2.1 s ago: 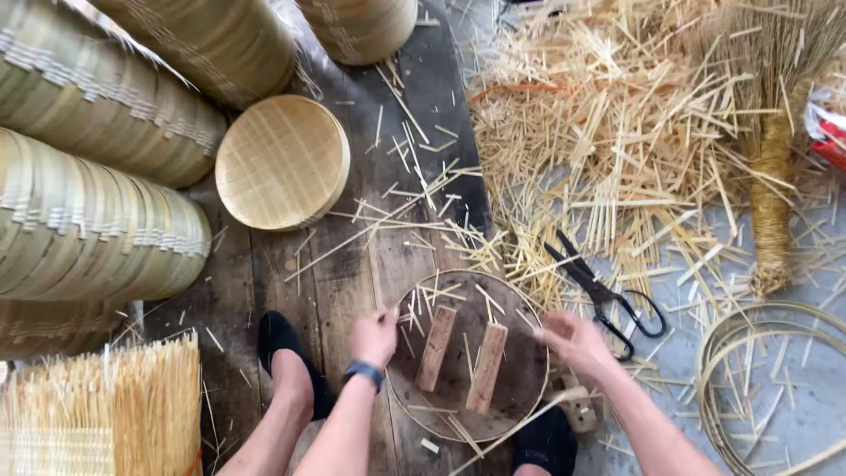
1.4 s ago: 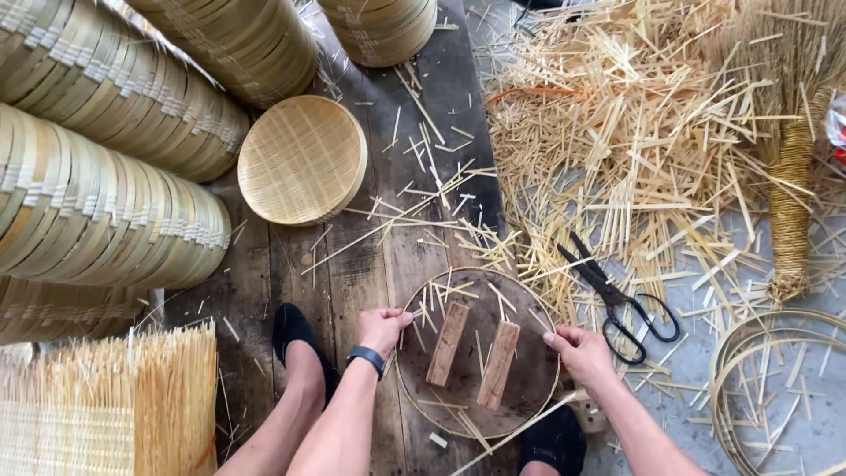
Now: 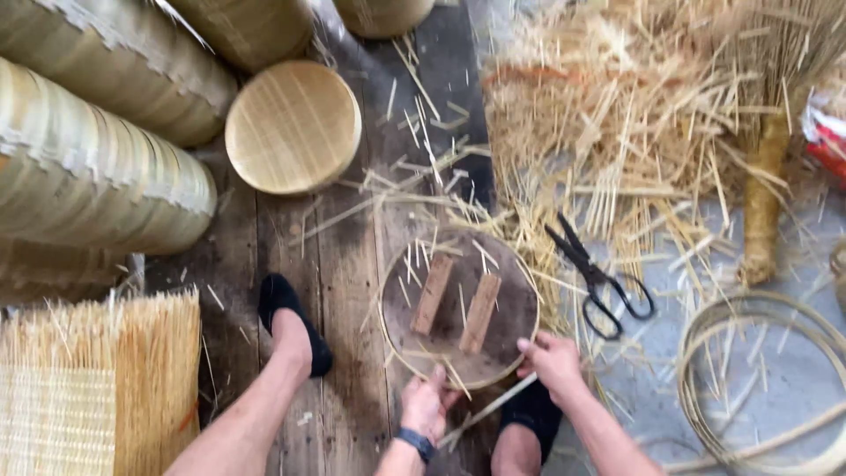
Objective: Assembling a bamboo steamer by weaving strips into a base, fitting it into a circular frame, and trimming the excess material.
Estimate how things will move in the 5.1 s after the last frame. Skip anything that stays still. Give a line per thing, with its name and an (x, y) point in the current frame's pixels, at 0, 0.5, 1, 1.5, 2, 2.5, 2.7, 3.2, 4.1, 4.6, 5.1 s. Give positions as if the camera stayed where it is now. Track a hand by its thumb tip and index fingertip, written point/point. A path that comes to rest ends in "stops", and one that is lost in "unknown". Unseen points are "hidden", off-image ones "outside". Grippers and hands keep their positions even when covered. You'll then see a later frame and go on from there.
round dark wooden mold with two handles: (459, 307) (480, 282) (503, 286) (532, 350) (445, 277) stops
round woven bamboo tray: (459, 307) (469, 259) (497, 264) (370, 243) (430, 275) (454, 271) (426, 217) (290, 135) (312, 146) stops
square woven bamboo mat: (59, 403) (59, 403) (59, 403) (59, 403) (59, 403) (59, 403) (59, 403) (59, 403) (15, 462) outside outside
left hand: (439, 371)/(442, 368) (412, 331)/(409, 300) (461, 284)/(453, 262) (294, 235)/(312, 242) (354, 316)/(362, 311) (414, 363)/(435, 344) (380, 299)/(392, 285) (309, 193)/(314, 179) (159, 466)/(103, 456) outside (184, 425)/(187, 403)
right hand: (521, 343)/(519, 341) (500, 272)/(489, 270) (498, 302)/(492, 286) (540, 349)/(521, 335) (523, 360)/(508, 355) (519, 372)/(512, 365) (521, 370)/(514, 361) (538, 375)/(530, 369) (525, 351)/(520, 346) stops

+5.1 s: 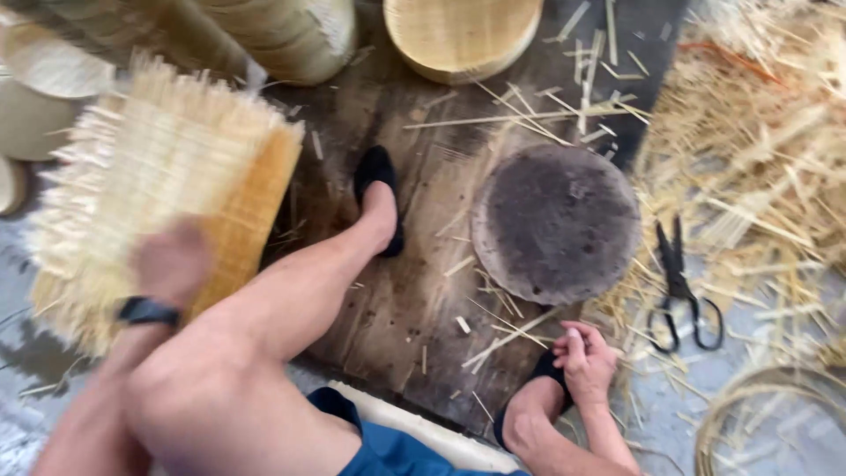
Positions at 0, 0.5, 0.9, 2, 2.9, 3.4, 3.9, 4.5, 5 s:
square woven bamboo mat: (152, 198) (539, 156) (550, 223) (591, 221) (576, 227) stops
bamboo hoop: (773, 436) (773, 436) (773, 436) (773, 436) outside outside outside (704, 468) (674, 329)
left hand: (275, 240)/(281, 220) (476, 274)/(506, 249) (510, 279)/(499, 233) (517, 305)/(557, 264) (524, 316)/(561, 263) (528, 308)/(566, 266) (730, 340)/(760, 301) (664, 212)/(618, 301) (583, 177)/(597, 229)
right hand: (572, 331)/(565, 325) (653, 312)/(622, 299) (616, 291)/(612, 285) (653, 314)/(690, 307) outside outside outside (663, 321)/(685, 299) (839, 235)/outside

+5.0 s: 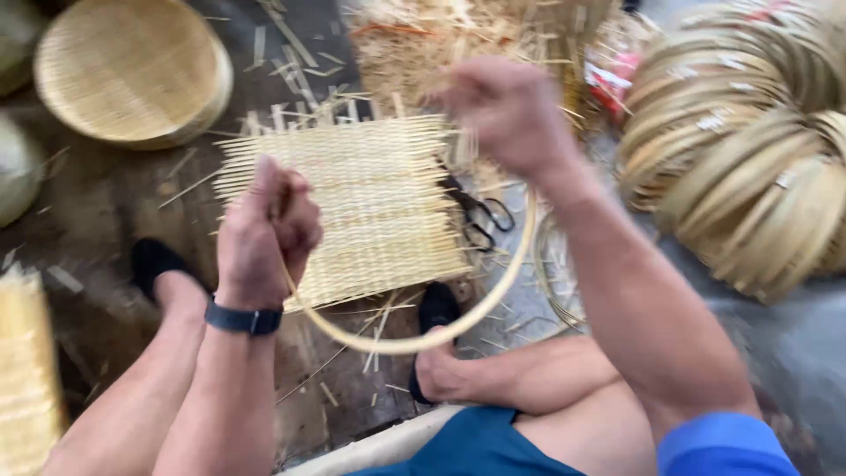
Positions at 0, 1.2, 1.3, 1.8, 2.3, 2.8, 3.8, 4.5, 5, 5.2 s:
square woven bamboo mat: (350, 205) (350, 205) (350, 205) (350, 205) (350, 205) (350, 205) (331, 180) (325, 182) (323, 194) (328, 194)
bamboo hoop: (403, 225) (359, 200) (325, 167) (319, 212) (324, 211) (329, 215) (338, 190) (332, 201) stops
left hand: (254, 157)/(305, 190) (216, 185)/(248, 205) (189, 193)/(226, 186) (242, 236)/(235, 239) (249, 241)/(241, 240) (258, 246)/(246, 246) (312, 127)/(309, 123) (317, 130)/(314, 137) (319, 131)/(303, 154) (316, 125)/(302, 149)
right hand: (438, 94)/(443, 83) (466, 131)/(445, 152) (442, 147)/(430, 153) (395, 198)/(400, 188) (399, 196)/(405, 191) (403, 200)/(410, 195) (320, 291)/(311, 235) (338, 141)/(332, 135) (368, 148)/(378, 158) (369, 135)/(376, 159)

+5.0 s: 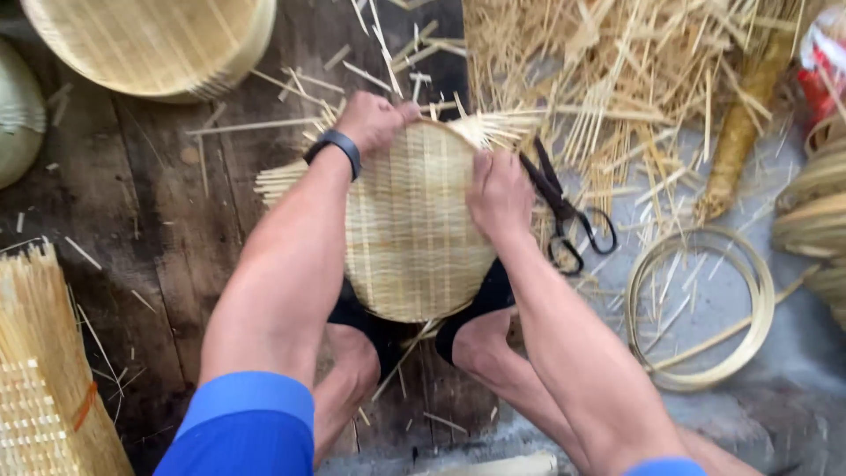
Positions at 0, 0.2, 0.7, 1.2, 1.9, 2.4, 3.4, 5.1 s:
square woven bamboo mat: (412, 218) (419, 217) (412, 224) (413, 222) (408, 214) (427, 251) (425, 261) (430, 256)
bamboo hoop: (416, 221) (423, 218) (414, 224) (415, 222) (408, 214) (427, 251) (425, 261) (430, 256)
black scissors: (564, 210) (564, 210) (564, 210) (564, 210) (564, 210) (564, 210) (564, 210) (560, 243)
left hand: (419, 112)/(392, 139) (417, 105)/(393, 135) (402, 122)/(381, 122) (324, 157)/(325, 176) (313, 165)/(304, 170) (317, 233)/(314, 233) (318, 228)/(325, 232) (528, 457)/(473, 344)
right hand: (482, 155)/(490, 163) (486, 132)/(486, 155) (402, 113)/(395, 101) (334, 134)/(362, 134) (520, 162)/(530, 140) (529, 272)/(538, 252) (536, 249)/(514, 238) (558, 275)/(562, 272)

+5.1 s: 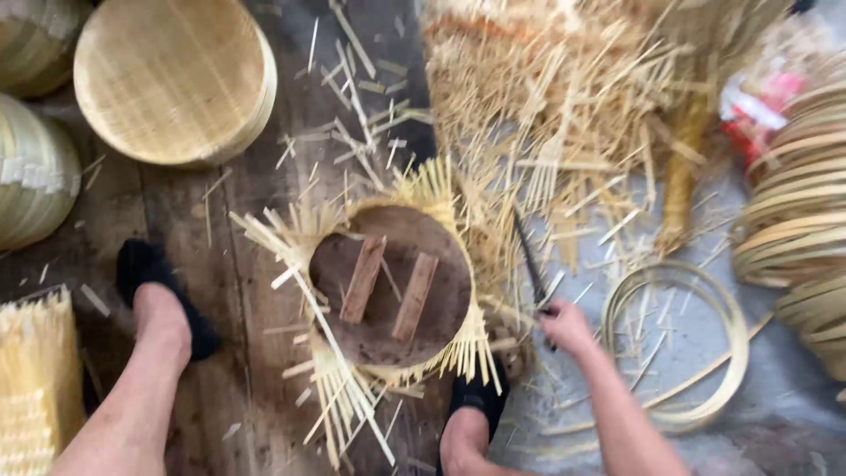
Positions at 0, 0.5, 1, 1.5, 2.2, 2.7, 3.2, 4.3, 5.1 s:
round dark wooden mold with two handles: (390, 286) (390, 286) (390, 286) (393, 296) (395, 301) (396, 305) (394, 312) (381, 308) (385, 315)
square woven bamboo mat: (390, 291) (390, 291) (390, 291) (393, 297) (396, 302) (396, 306) (395, 312) (382, 309) (386, 316)
bamboo hoop: (390, 291) (390, 291) (390, 291) (393, 297) (396, 302) (396, 306) (395, 312) (382, 309) (386, 316)
black scissors: (537, 284) (539, 287) (543, 312) (549, 321) (495, 272) (484, 268) (468, 256) (465, 259) (475, 261)
right hand: (538, 316)/(542, 313) (536, 316)/(538, 315) (524, 330)/(542, 329) (542, 348)/(567, 337) (509, 295)/(527, 287) (507, 278)/(520, 269) (497, 273)/(508, 262) (486, 267)/(504, 256) (491, 278)/(512, 263)

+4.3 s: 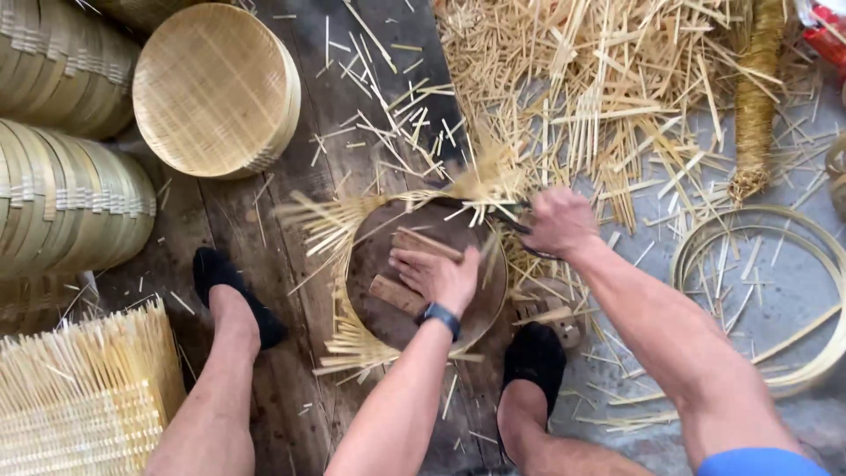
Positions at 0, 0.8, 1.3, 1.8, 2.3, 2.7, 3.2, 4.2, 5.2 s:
left hand: (472, 246)/(391, 251) (483, 263)/(401, 252) (474, 295)/(408, 240) (460, 314)/(430, 242) (446, 313)/(441, 250) (434, 310)/(454, 261) (426, 317)/(458, 275) (478, 261)/(392, 243) (463, 309)/(417, 240)

